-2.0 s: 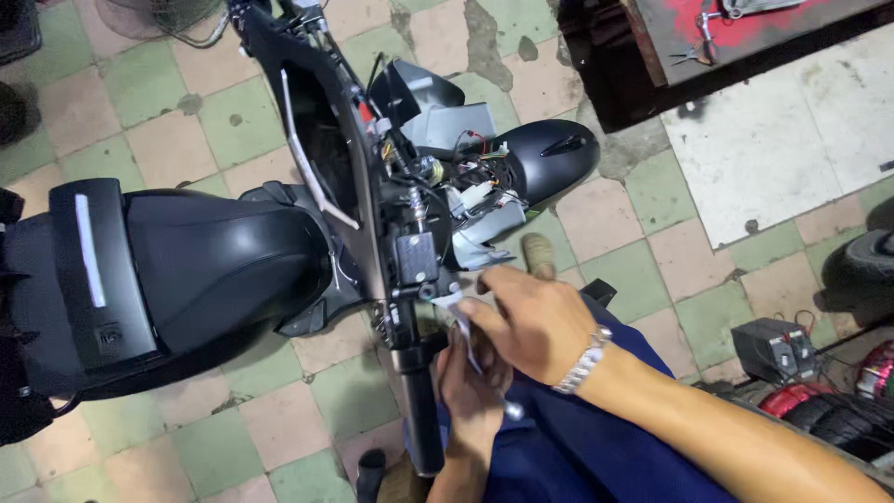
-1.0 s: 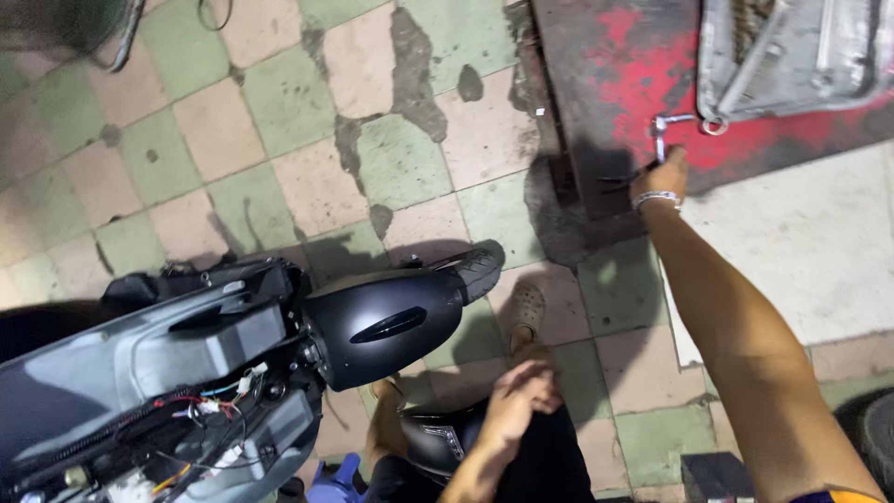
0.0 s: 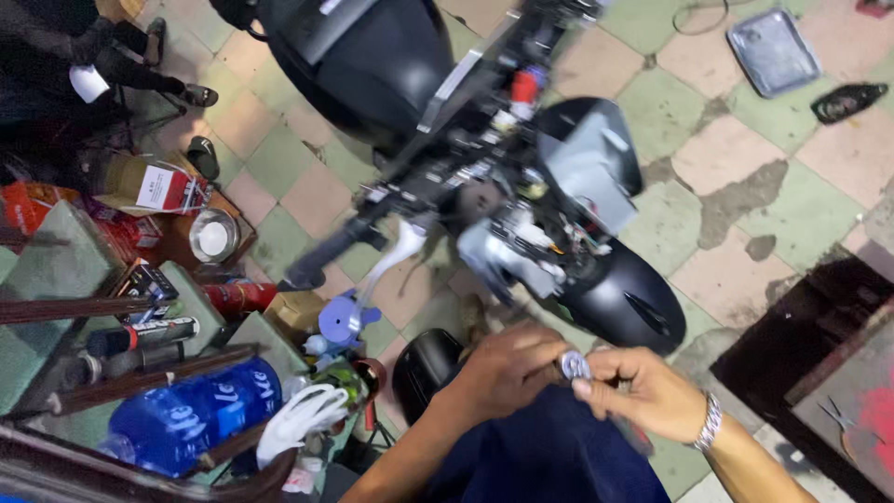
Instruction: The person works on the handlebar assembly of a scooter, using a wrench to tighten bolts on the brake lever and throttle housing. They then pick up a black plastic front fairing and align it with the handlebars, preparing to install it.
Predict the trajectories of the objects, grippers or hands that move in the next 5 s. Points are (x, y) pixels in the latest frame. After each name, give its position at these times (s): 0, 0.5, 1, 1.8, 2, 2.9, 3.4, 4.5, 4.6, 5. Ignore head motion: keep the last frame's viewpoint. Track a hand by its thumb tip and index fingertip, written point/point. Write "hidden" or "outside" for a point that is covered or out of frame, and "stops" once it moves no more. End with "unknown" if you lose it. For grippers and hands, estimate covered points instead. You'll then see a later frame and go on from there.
ratchet wrench with red and black handle: (581, 369) (433, 299) (393, 242) (394, 228) (394, 234) (355, 285) (365, 273) (352, 152) (377, 235) (413, 202)
left hand: (565, 372)/(571, 351) (428, 299)/(423, 274) (411, 255)/(398, 240) (378, 234)/(374, 209) (373, 231)/(377, 208) (367, 237)/(374, 211) (370, 243)/(376, 216) (389, 244)/(381, 229) (381, 254)/(382, 215) (379, 242)/(379, 217)
right hand: (579, 391)/(568, 385) (465, 330)/(469, 295) (452, 223)/(416, 212) (408, 258)/(435, 240) (400, 261)/(434, 257) (381, 256)/(407, 281) (378, 261)/(409, 268) (364, 217)/(356, 187) (413, 263)/(423, 259) (417, 251)/(430, 235)

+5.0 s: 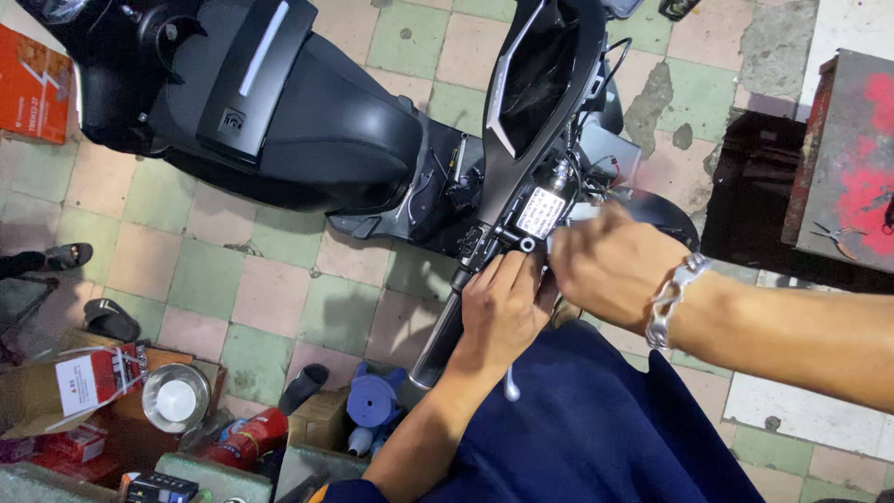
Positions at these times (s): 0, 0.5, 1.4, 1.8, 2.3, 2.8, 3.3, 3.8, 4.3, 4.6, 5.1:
ratchet wrench with red and black handle: (584, 217) (569, 263) (577, 273) (567, 271) (592, 321) (568, 271) (592, 214) (594, 197) (569, 263) (622, 214) (574, 262)
left hand: (550, 275)/(541, 250) (549, 280)/(543, 244) (542, 275)/(543, 243) (539, 279)/(543, 247) (540, 281)/(545, 249) (546, 273)/(544, 253) (550, 274)/(541, 270) (550, 278)/(543, 273) (551, 271)/(546, 252) (552, 312)/(534, 275) (513, 294)/(533, 266)
right hand: (581, 265)/(588, 243) (578, 287)/(597, 268) (564, 285)/(592, 276) (563, 299)/(594, 280) (554, 295)/(586, 287) (573, 300)/(589, 281) (569, 284)/(562, 253) (567, 278)/(564, 250) (576, 291)/(593, 268) (585, 279)/(571, 239) (555, 288)/(599, 264)

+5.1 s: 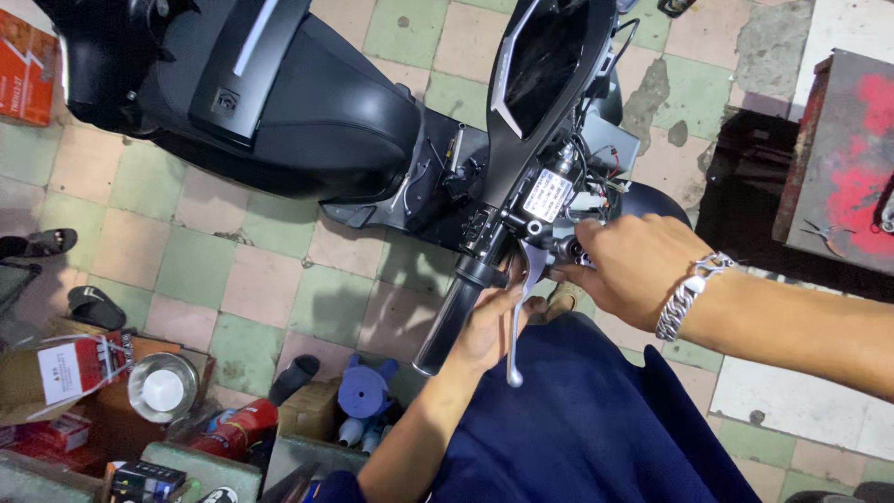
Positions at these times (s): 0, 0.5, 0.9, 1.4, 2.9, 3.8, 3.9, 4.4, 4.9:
ratchet wrench with red and black handle: (576, 251) (574, 250) (593, 254) (597, 285) (578, 246) (571, 248) (623, 198) (610, 183) (617, 181)
left hand: (514, 284)/(533, 257) (521, 285)/(530, 261) (526, 272)/(534, 262) stops
right hand: (556, 277)/(601, 255) (589, 263)/(598, 239) (573, 270)/(606, 254) (560, 273)/(593, 260) (603, 263)/(593, 243) (567, 276)/(584, 244) (589, 259)/(567, 231) stops

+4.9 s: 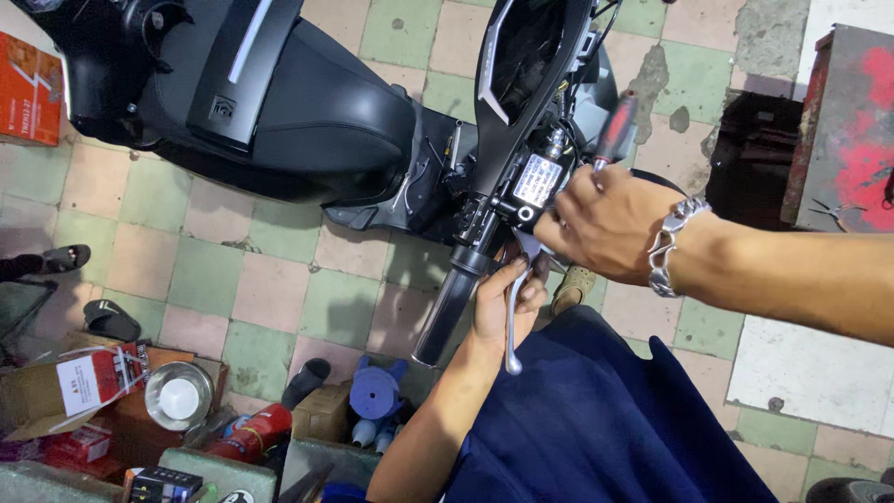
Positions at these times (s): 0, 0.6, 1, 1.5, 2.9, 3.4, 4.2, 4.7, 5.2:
ratchet wrench with red and black handle: (602, 161) (610, 190) (589, 156) (598, 166) (582, 245) (559, 286) (563, 247) (566, 258) (681, 269)
left hand: (521, 260)/(528, 249) (520, 262)/(525, 256) (518, 262)/(529, 254) (519, 263)/(527, 257) (520, 261)/(531, 254) (511, 264)/(521, 259) (516, 258)/(517, 261) (518, 262)/(516, 260) (568, 300)/(586, 294)
right hand: (576, 235)/(553, 207) (581, 237)/(568, 220) (567, 240)/(548, 210) (576, 238)/(555, 208) (548, 243)/(565, 248) (557, 220)/(537, 270) (552, 232)/(574, 267) (571, 232)/(563, 275) (651, 245)/(627, 270)

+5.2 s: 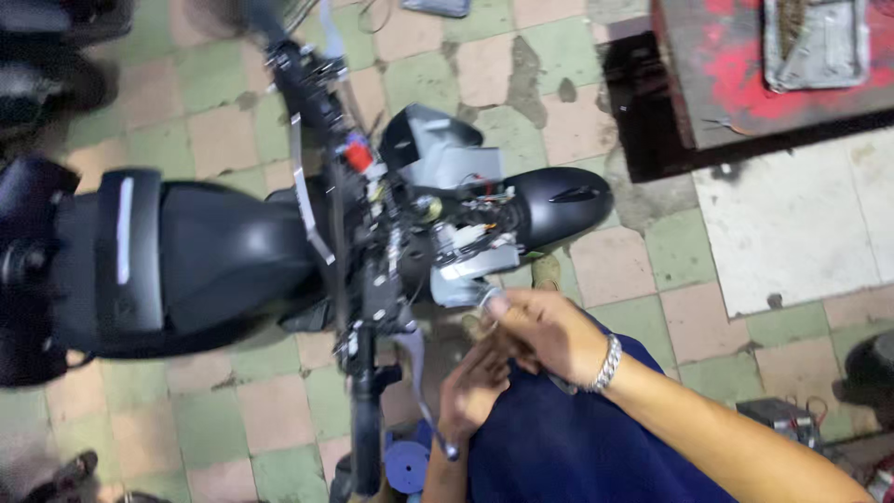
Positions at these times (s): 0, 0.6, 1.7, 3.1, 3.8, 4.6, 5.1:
ratchet wrench with red and black handle: (524, 333) (682, 242) (695, 108) stops
small silver spanner: hidden hidden hidden hidden hidden (340, 282) (425, 340)
left hand: (477, 357)/(495, 339) (600, 253)/(601, 252) (651, 160)/(627, 153) (366, 292)/(364, 289) (358, 265)/(353, 263) (351, 298)/(353, 301) (425, 354)/(429, 347)
right hand: (501, 307)/(492, 335) (689, 232)/(684, 240) (633, 176)/(603, 186) (380, 334)/(385, 326) (397, 328)/(401, 320) (387, 325)/(393, 316) (421, 335)/(429, 334)

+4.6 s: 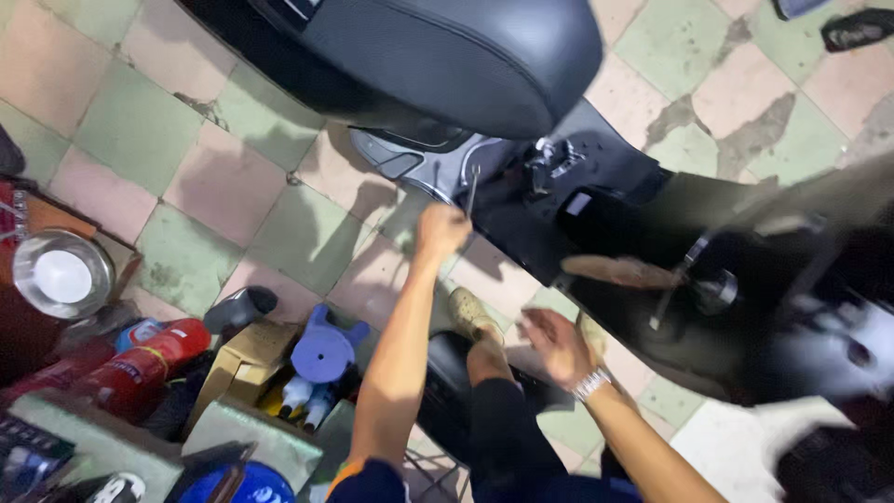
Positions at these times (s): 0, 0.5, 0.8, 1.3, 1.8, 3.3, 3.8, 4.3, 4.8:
small silver spanner: (471, 194) (609, 420) (778, 465) (831, 481) (797, 413) (821, 405) (766, 336) (766, 327) (746, 320)
left hand: (467, 224)/(463, 228) (593, 435)/(597, 426) (668, 430)/(679, 414) (664, 431)/(669, 394) (696, 413)/(704, 387) (770, 476)/(774, 437) (735, 375)/(742, 357) (775, 422)/(796, 399) (764, 443)/(782, 428)
right hand: (523, 322)/(522, 308) (627, 423)/(615, 414) (781, 477)/(742, 467) (851, 499)/(809, 473) (808, 408)/(781, 400) (830, 401)/(832, 391) (767, 319)/(768, 324) (761, 320)/(756, 327) (737, 321)/(730, 328)

